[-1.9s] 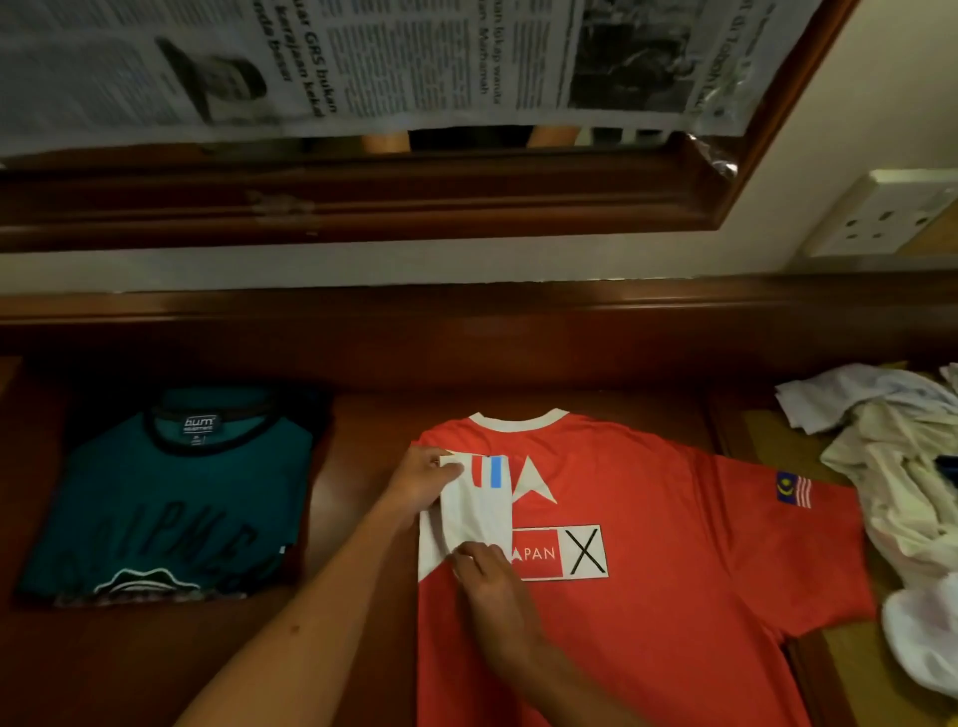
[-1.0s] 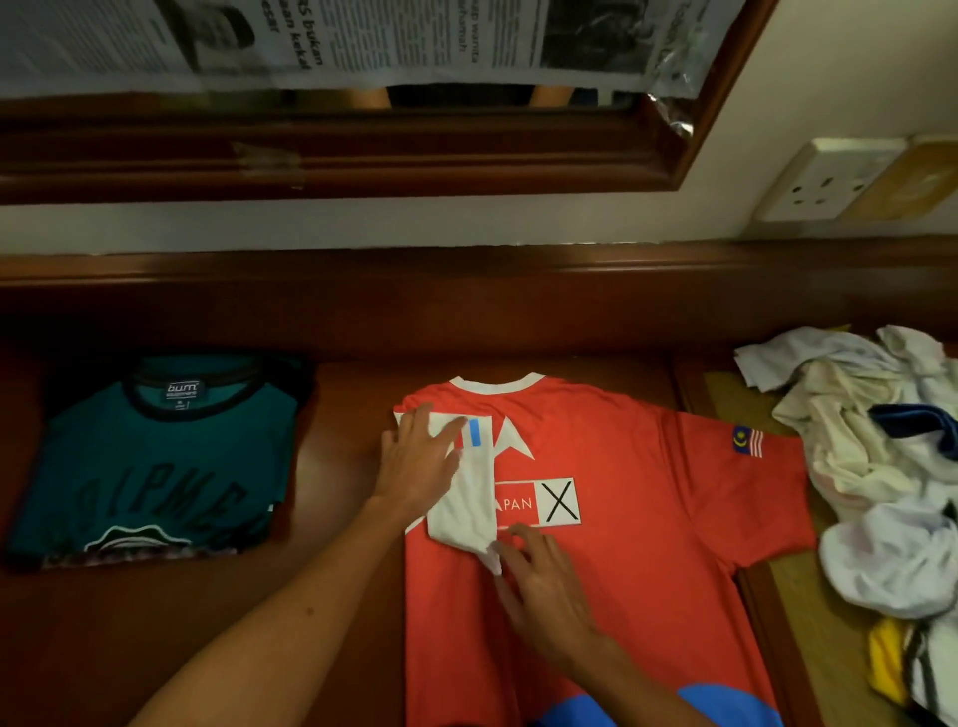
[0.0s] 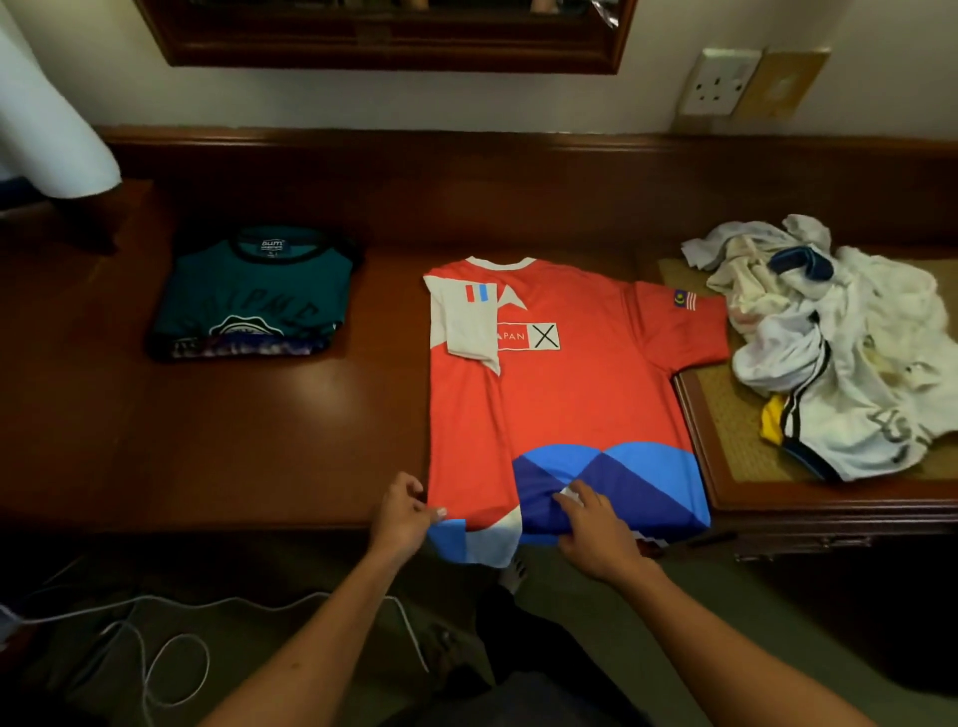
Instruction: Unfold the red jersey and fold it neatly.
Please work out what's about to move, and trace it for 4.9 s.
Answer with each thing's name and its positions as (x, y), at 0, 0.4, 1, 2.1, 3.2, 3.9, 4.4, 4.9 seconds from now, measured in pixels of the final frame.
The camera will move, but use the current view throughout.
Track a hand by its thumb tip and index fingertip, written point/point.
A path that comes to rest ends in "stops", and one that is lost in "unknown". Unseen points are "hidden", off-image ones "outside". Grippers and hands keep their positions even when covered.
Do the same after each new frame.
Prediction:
red jersey: (557, 405) (566, 406) (582, 363) (518, 398) (530, 394) (523, 356) (515, 345) (513, 357)
left hand: (443, 517)/(422, 497) (450, 487)/(447, 466) (703, 373)/(686, 355) (509, 347)/(508, 342) (501, 366)/(511, 363) (522, 313)/(508, 293) (490, 283)/(490, 285) (456, 318)/(450, 318)
right hand: (565, 532)/(556, 491) (605, 521)/(606, 490) (682, 541)/(697, 536) (540, 564)/(549, 556) (609, 392)/(605, 382) (548, 307)/(540, 294) (573, 307)/(551, 293) (583, 283)/(571, 287)

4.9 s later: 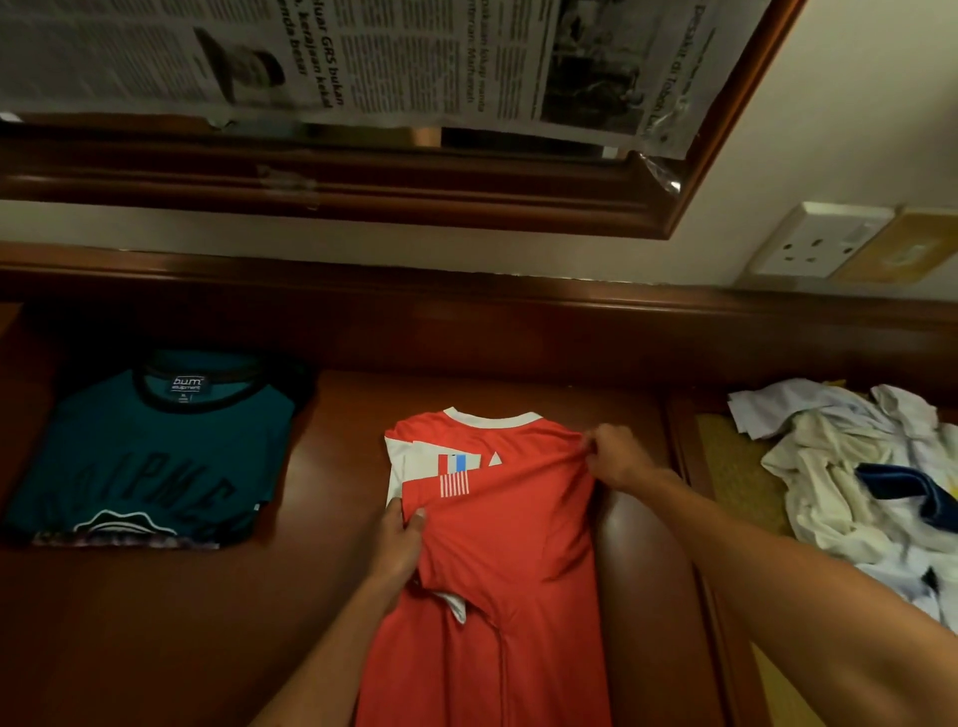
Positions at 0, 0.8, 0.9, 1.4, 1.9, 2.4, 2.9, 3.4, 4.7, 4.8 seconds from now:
red jersey: (494, 570) (494, 581) (491, 585) (500, 587) (503, 588) (504, 584) (502, 583) (509, 606) (487, 640) (487, 640)
left hand: (421, 506)/(416, 493) (440, 506)/(431, 497) (434, 508)/(429, 497) (504, 495)/(501, 478) (525, 496)/(551, 454) (531, 491)/(532, 481) (491, 484)/(499, 475) (537, 595)/(520, 553) outside outside
right hand: (595, 459)/(580, 459) (550, 526)/(556, 529) (560, 508)/(562, 504) (538, 493)/(514, 508) (562, 546)/(538, 521) (575, 494)/(593, 500) (567, 567)/(570, 551) (559, 532)/(570, 476) outside outside

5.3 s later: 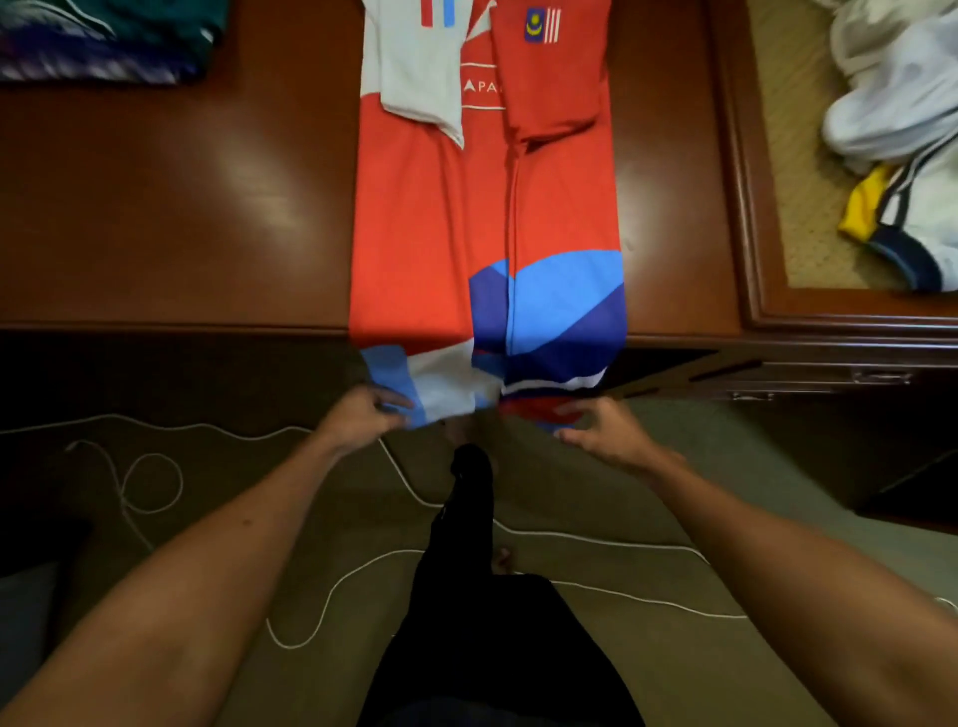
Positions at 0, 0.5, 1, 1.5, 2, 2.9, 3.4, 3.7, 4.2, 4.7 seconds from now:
red jersey: (486, 195) (492, 303) (501, 221) (488, 180) (486, 174) (493, 138) (501, 84) (493, 93) (492, 54) (517, 49)
left hand: (404, 421)/(409, 408) (383, 554)/(398, 536) (375, 355)/(395, 366) (378, 171)/(372, 191) (358, 180)/(347, 168) (348, 277)/(359, 263) outside outside (391, 67)/(365, 73) (399, 143)/(406, 131)
right hand: (557, 438)/(554, 414) (597, 529)/(591, 532) (664, 360)/(660, 367) (600, 195)/(602, 204) (617, 194)/(625, 194) (648, 271)/(639, 261) outside outside outside (389, 58)/(391, 47)

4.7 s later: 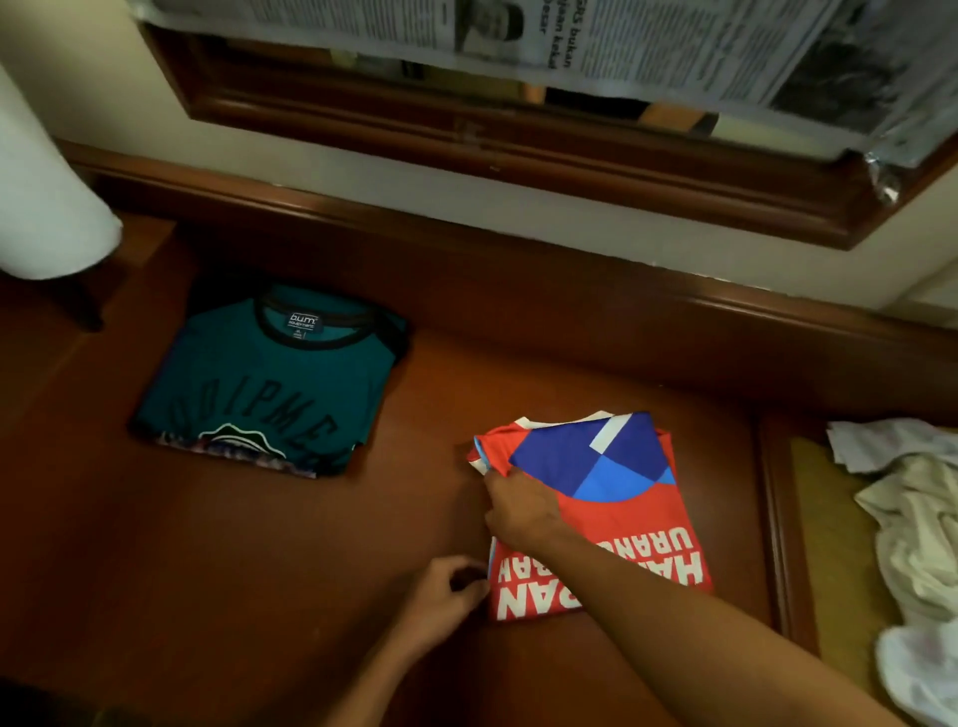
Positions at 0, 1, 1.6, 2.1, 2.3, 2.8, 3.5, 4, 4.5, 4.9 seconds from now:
red jersey: (596, 513) (582, 556) (578, 553) (581, 544) (575, 540) (577, 674) (464, 621) (270, 371) (286, 374) (292, 381)
left hand: (482, 587)/(491, 578) (497, 534)/(471, 506) (505, 453)/(483, 430) (495, 427)/(474, 414) (510, 527)/(487, 531) (501, 664)/(486, 570) (377, 635)/(384, 536) (168, 366)/(180, 288) (216, 368)/(212, 337) (253, 332)/(248, 301)
right hand: (489, 502)/(491, 480) (709, 568)/(714, 558) (686, 494)/(695, 489) (695, 484)/(700, 492) (656, 548)/(676, 560) (664, 703)/(719, 639) (519, 670)/(560, 571) (304, 392)/(357, 328) (330, 383)/(374, 360) (304, 350)/(354, 324)

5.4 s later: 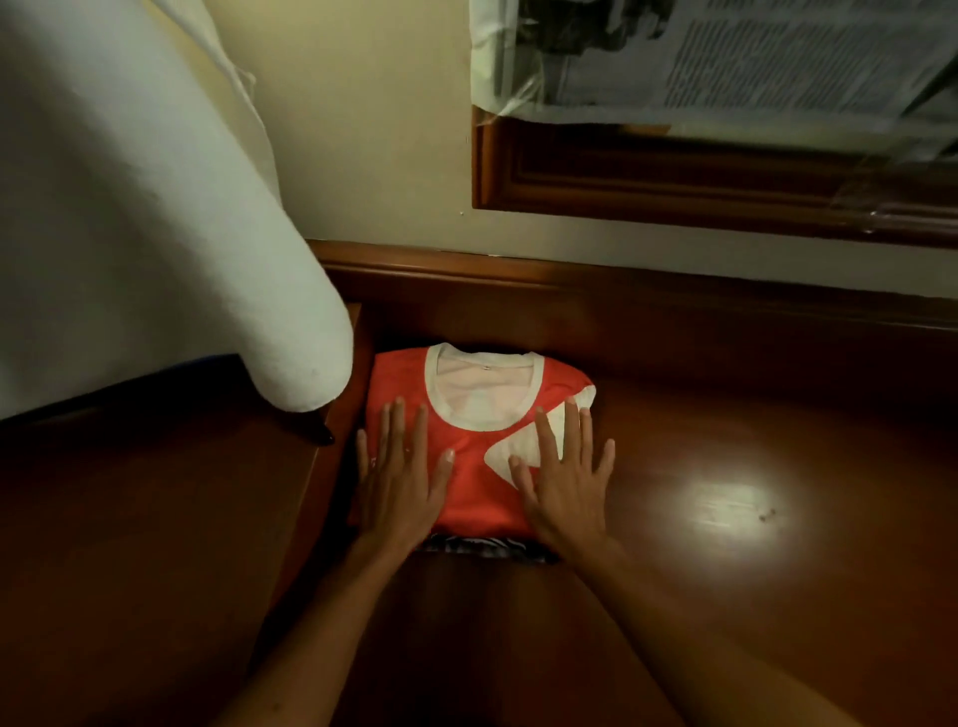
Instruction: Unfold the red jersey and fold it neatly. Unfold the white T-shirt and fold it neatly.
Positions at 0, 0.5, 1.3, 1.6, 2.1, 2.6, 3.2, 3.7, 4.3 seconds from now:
plain white T-shirt: outside outside outside outside outside outside (857, 620) (812, 654) (899, 597)
left hand: (449, 450)/(420, 408) (488, 487)/(452, 454) outside outside outside outside (789, 674)/(791, 665) (761, 671)/(775, 592) (914, 480)/(894, 452)
right hand: (514, 453)/(539, 409) (617, 510)/(637, 464) outside outside outside outside outside outside outside

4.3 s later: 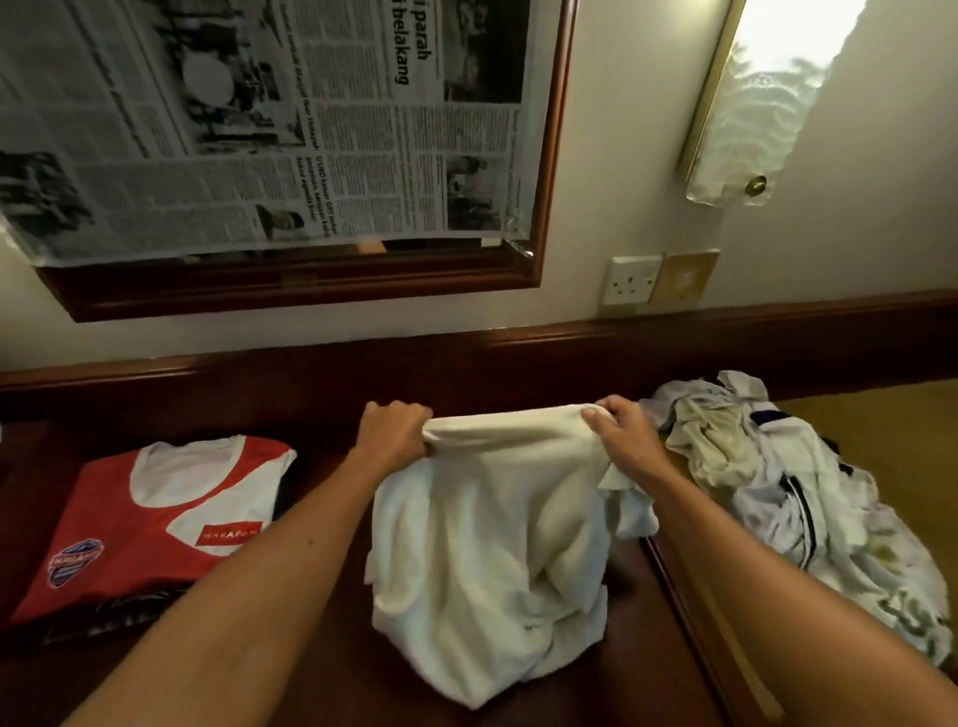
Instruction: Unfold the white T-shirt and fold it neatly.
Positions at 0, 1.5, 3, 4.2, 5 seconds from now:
plain white T-shirt: (494, 540) (491, 658) outside outside outside
left hand: (437, 441)/(426, 427) (448, 631)/(426, 649) outside outside outside
right hand: (586, 410)/(585, 421) (620, 592)/(633, 609) outside outside outside

